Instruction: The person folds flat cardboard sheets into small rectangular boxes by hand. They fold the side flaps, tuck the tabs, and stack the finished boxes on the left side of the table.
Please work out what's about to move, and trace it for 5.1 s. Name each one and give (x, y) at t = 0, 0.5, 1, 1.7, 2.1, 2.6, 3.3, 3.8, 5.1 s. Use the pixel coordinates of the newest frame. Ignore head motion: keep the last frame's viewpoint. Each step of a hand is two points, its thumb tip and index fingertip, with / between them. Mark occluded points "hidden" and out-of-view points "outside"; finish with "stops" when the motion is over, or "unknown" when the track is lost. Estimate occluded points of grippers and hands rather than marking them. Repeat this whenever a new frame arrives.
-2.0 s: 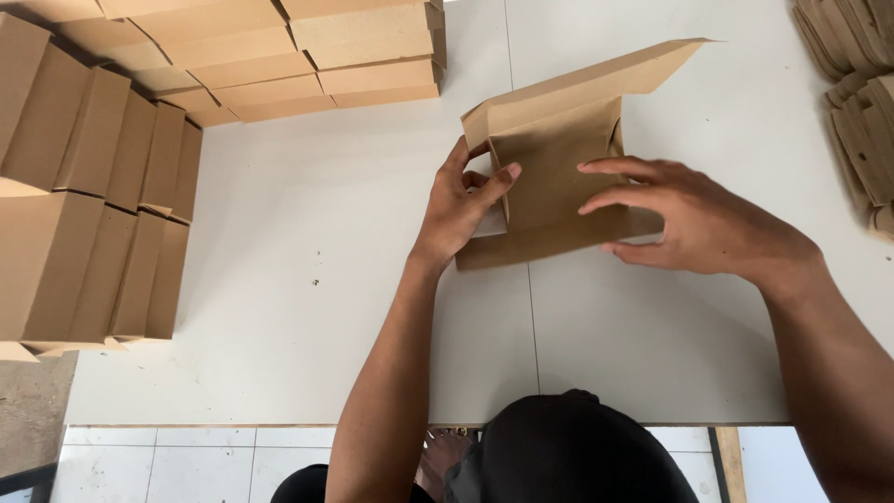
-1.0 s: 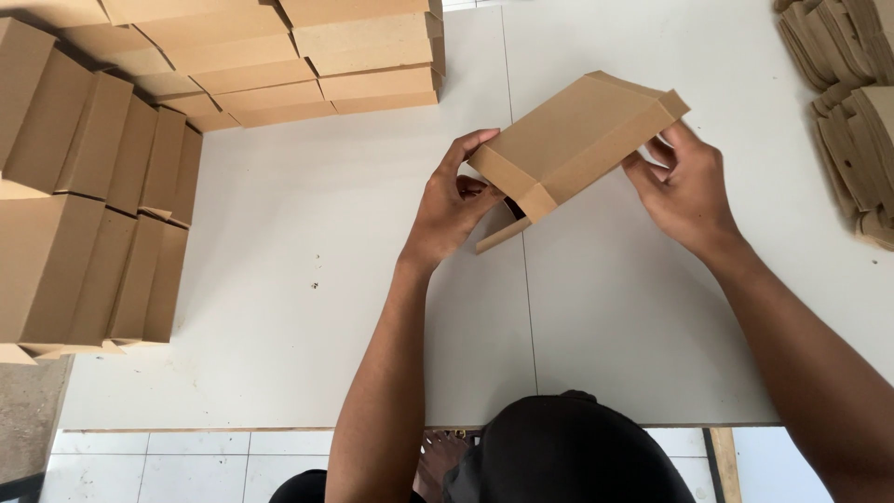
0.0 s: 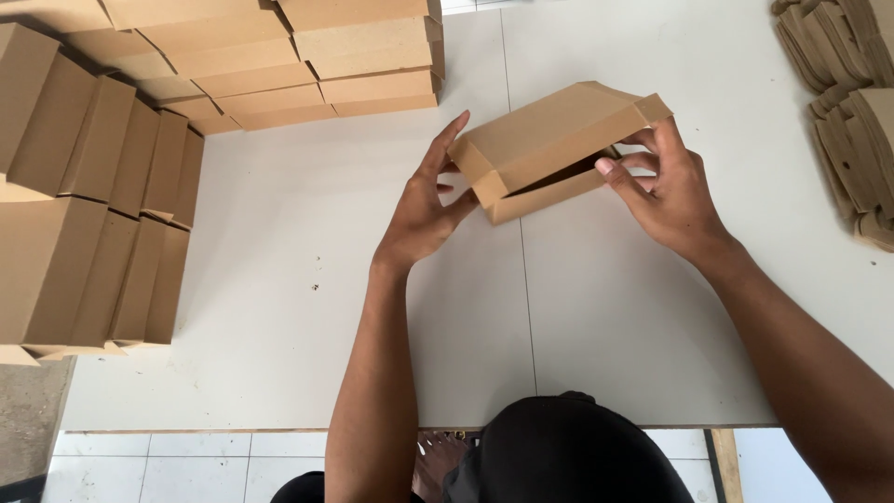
folded brown cardboard box: (556, 148) (542, 156) (547, 155) (527, 152) (522, 146) (521, 145) (531, 144) (529, 143) (554, 181)
left hand: (482, 197)/(466, 116) (460, 187)/(466, 118) (493, 196)/(465, 132) (464, 166)/(453, 129) (459, 161)/(447, 127) (448, 157)/(439, 119) (541, 216)/(499, 126) (545, 216)/(503, 129) (505, 234)/(519, 162)
right hand: (604, 166)/(627, 108) (629, 173)/(599, 133) (644, 156)/(600, 136) (592, 181)/(585, 133) (575, 202)/(585, 142) (575, 214)/(582, 150) (581, 206)/(579, 160) (566, 204)/(573, 158) (607, 222)/(581, 160)

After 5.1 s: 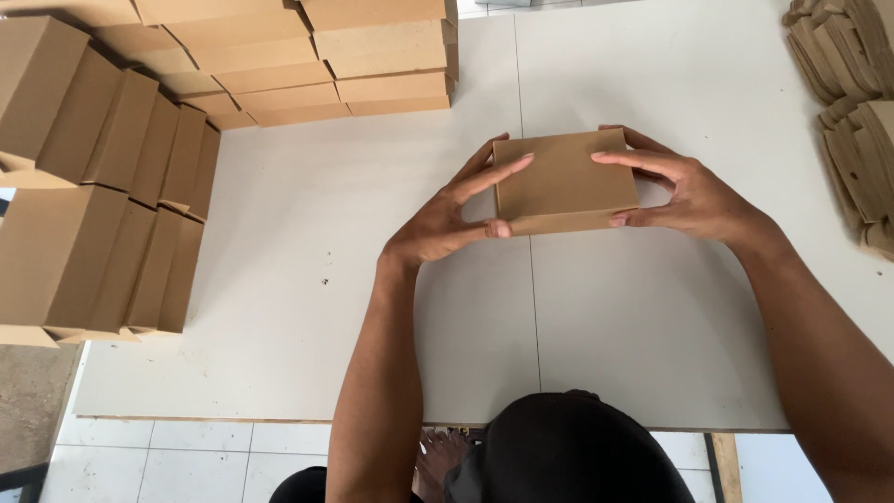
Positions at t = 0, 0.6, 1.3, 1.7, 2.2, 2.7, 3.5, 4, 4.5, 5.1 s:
folded brown cardboard box: (564, 179) (563, 186) (93, 236) outside outside (36, 232) stops
flat die-cut cardboard sheet: (886, 137) (886, 137) (886, 137) (886, 137) (886, 137) (886, 137) (886, 137) outside (780, 184) (570, 205)
left hand: (515, 229)/(531, 160) (517, 238)/(530, 183) (132, 345)/(35, 316) outside outside (95, 334)/(85, 310) (497, 168)/(514, 164) (484, 170)/(507, 161) (484, 173)/(503, 160) (467, 180)/(497, 167)
right hand: (615, 222)/(591, 160) (617, 229)/(592, 151) (650, 183)/(619, 126) (644, 191)/(609, 149) (640, 192)/(604, 164) (659, 142)/(650, 133) (878, 133)/(892, 120) outside unknown

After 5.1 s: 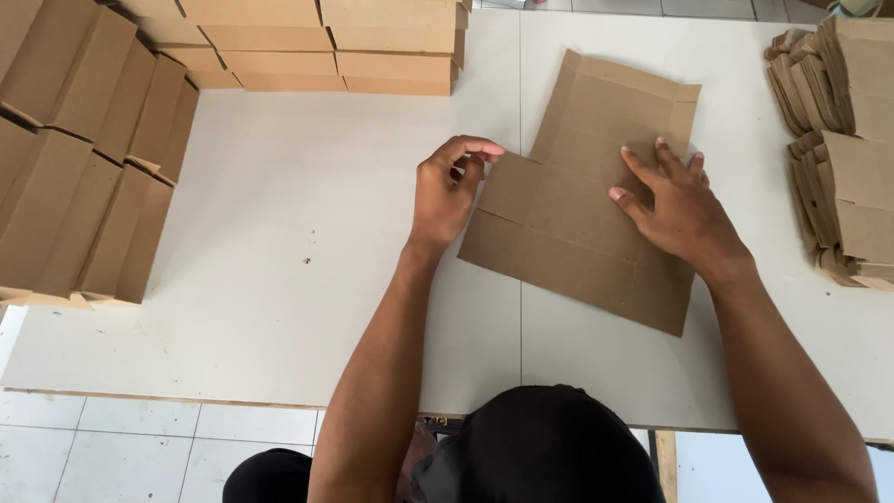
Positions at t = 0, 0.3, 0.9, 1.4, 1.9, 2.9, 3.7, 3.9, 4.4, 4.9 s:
flat die-cut cardboard sheet: (594, 196) (572, 199) (567, 196) (563, 200) (567, 200) (573, 199) (586, 173) (596, 173) (599, 169) (592, 172)
left hand: (469, 166)/(502, 156) (489, 176)/(514, 166) (492, 189)/(507, 175) (505, 190)/(520, 156) (556, 219)/(537, 176) (520, 180)/(529, 161) (551, 219)/(548, 182) (554, 224)/(554, 184) (551, 225)/(557, 183) (545, 231)/(554, 186)
right hand: (615, 193)/(623, 152) (586, 198)/(583, 164) (607, 179)/(622, 138) (610, 173)/(608, 159) (558, 230)/(564, 195) (556, 323)/(524, 260) (592, 208)/(590, 177) (862, 86)/(885, 52) unknown

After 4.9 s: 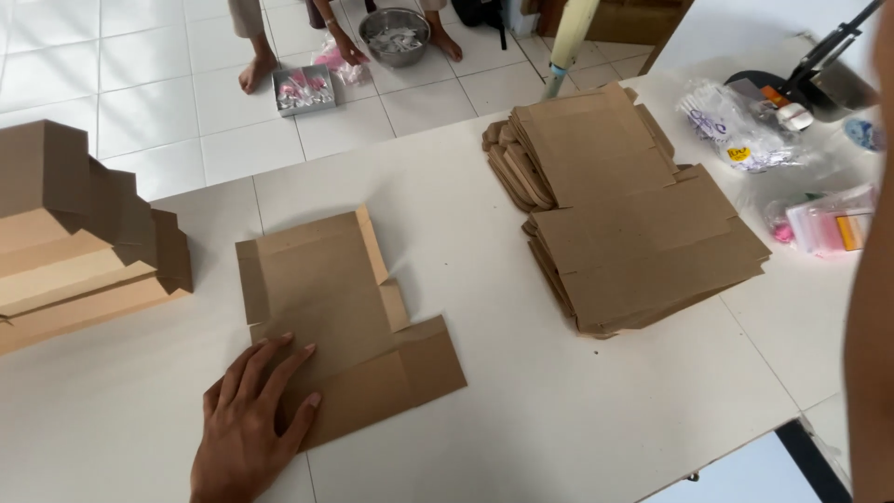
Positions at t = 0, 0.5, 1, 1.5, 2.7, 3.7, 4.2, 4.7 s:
flat die-cut cardboard sheet: (335, 321) (327, 323) (326, 317) (312, 331) (325, 311) (330, 330) stops
left hand: (312, 396)/(305, 347) (295, 393)/(293, 378) (268, 427)/(267, 428) (205, 413)/(189, 390) (321, 425)/(315, 363) (325, 429)/(332, 381) (316, 431)/(332, 381) (282, 411)/(279, 390)

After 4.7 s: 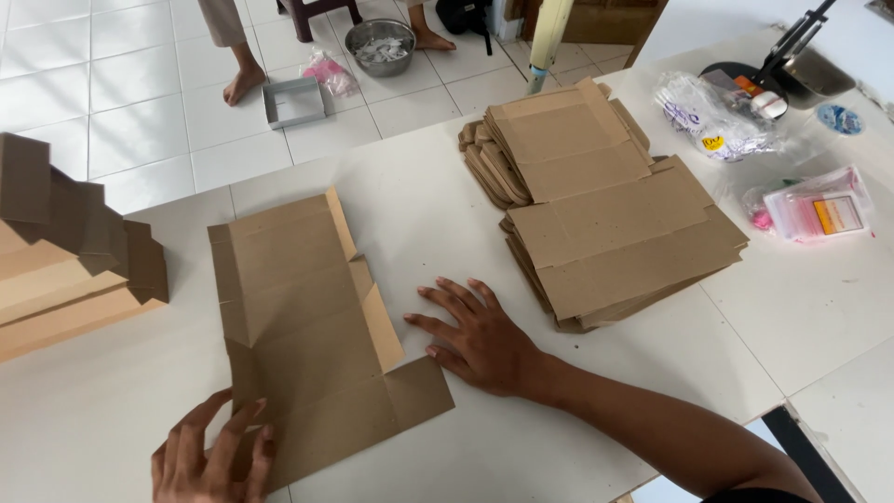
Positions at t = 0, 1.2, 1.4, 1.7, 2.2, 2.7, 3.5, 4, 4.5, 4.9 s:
flat die-cut cardboard sheet: (310, 335) (296, 343) (286, 355) (264, 362) (277, 353) (284, 333) (296, 366) (297, 358) (304, 359) (322, 402)
left hand: (262, 425)/(258, 403) (235, 432)/(224, 405) (246, 473)/(238, 427) (292, 463)/(280, 408) (304, 458)/(300, 451) (276, 434)/(262, 400) (258, 421)/(236, 375) (278, 381)/(249, 339) (286, 385)/(285, 354) (258, 384)/(244, 360)
right hand: (429, 349)/(408, 318) (424, 351)/(412, 315) (420, 329)/(410, 314) (321, 379)/(308, 367) (333, 415)/(332, 408) (362, 363)/(365, 344) (342, 361)/(345, 329) (326, 349)/(316, 320) (320, 373)/(320, 345) (336, 349)/(347, 342)

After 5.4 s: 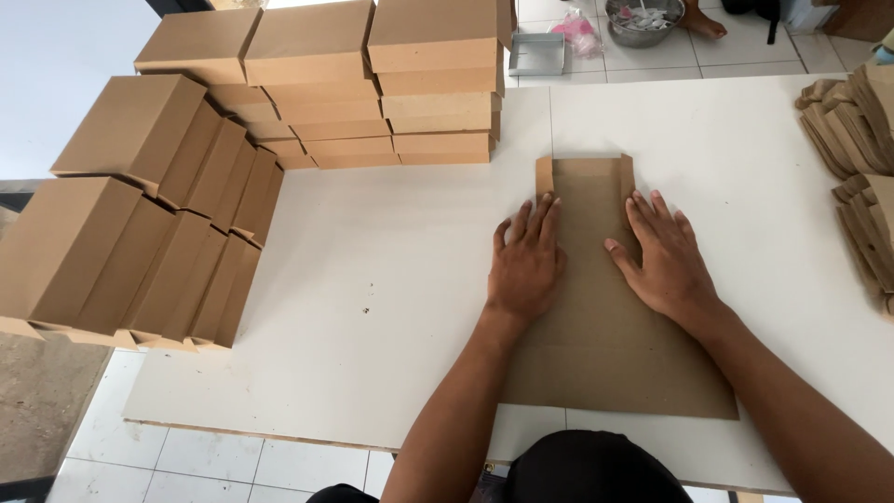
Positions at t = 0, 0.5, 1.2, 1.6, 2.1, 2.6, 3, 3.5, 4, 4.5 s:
flat die-cut cardboard sheet: (594, 286) (598, 289) (591, 271) (594, 243) (595, 240) (607, 240) (601, 239) (602, 239) (595, 239) (593, 240)
left hand: (555, 245)/(559, 203) (586, 259)/(592, 247) (515, 235)/(502, 215) (507, 243)/(499, 246) (511, 233)/(502, 231) (599, 302)/(565, 210) (550, 265)/(541, 215) (547, 275)/(534, 201) (549, 265)/(534, 200) (564, 259)/(539, 202)
right hand: (607, 242)/(628, 205) (597, 258)/(599, 252) (597, 317)/(589, 248) (643, 256)/(671, 215) (682, 250)/(703, 228) (641, 293)/(657, 195) (668, 262)/(659, 202) (661, 262)/(671, 197) (661, 266)/(666, 196) (643, 271)/(652, 207)

